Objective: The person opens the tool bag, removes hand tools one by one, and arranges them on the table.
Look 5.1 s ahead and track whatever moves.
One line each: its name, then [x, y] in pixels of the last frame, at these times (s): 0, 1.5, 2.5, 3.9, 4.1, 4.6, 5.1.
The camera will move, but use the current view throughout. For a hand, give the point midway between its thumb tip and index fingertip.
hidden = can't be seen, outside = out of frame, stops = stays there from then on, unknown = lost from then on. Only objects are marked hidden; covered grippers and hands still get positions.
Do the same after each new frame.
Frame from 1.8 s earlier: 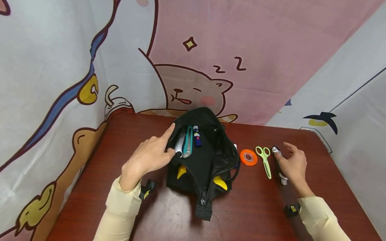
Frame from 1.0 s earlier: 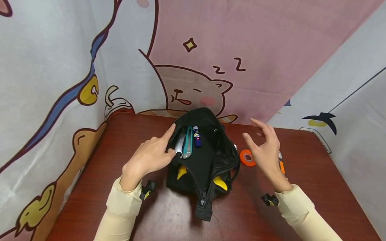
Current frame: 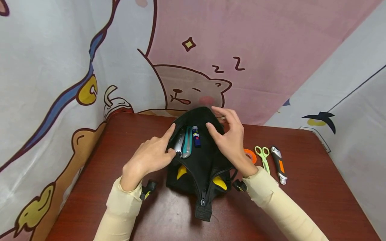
right hand: [214, 115] [193, 127] [192, 134] [194, 138] stops

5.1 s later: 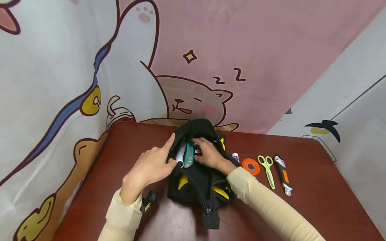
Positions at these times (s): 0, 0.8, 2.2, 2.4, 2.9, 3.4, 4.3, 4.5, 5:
blue and white glue stick: [197, 150] [198, 146] [241, 143] [256, 147] [295, 157] [297, 166] [293, 171] stops
right hand: [197, 147] [198, 144] [244, 141] [260, 144] [301, 152] [302, 162] [297, 167] stops

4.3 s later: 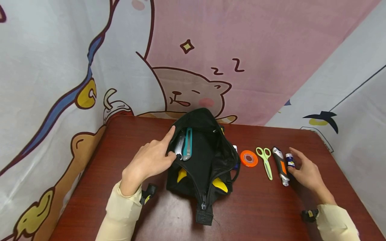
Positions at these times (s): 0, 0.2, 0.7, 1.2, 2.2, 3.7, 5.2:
right hand: [295, 159] [295, 159] [296, 158] [297, 156] [262, 130] [195, 116] [190, 139]

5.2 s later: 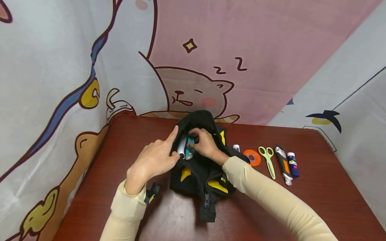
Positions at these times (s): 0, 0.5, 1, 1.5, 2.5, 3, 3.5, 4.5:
teal utility knife: [190, 145] [191, 146] [193, 145] [193, 145] [196, 145] [198, 142] [200, 140] [221, 136]
right hand: [193, 139] [193, 141] [194, 139] [194, 139] [195, 143] [198, 140] [200, 139] [221, 135]

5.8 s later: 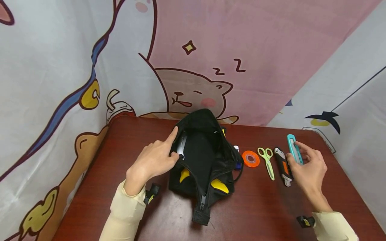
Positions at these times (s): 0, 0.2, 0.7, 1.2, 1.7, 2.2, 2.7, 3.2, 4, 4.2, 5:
teal utility knife: [296, 151] [303, 151] [309, 159] [306, 162] [302, 164] [303, 167] stops
right hand: [299, 148] [305, 149] [311, 156] [308, 159] [306, 160] [306, 161] [309, 159] [308, 139] [245, 110] [233, 108] [196, 112]

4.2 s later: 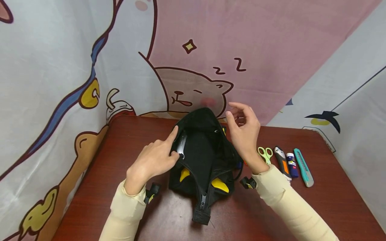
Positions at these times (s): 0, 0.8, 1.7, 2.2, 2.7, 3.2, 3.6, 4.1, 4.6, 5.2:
silver utility knife: [182, 145] [182, 145] [182, 145] [181, 148] [181, 148] [185, 147] [185, 147] [187, 147] [189, 146] [194, 146]
right hand: [233, 107] [197, 111] [190, 132] [189, 135] [186, 139] [188, 141] [186, 141] [188, 141] [190, 142] [193, 142]

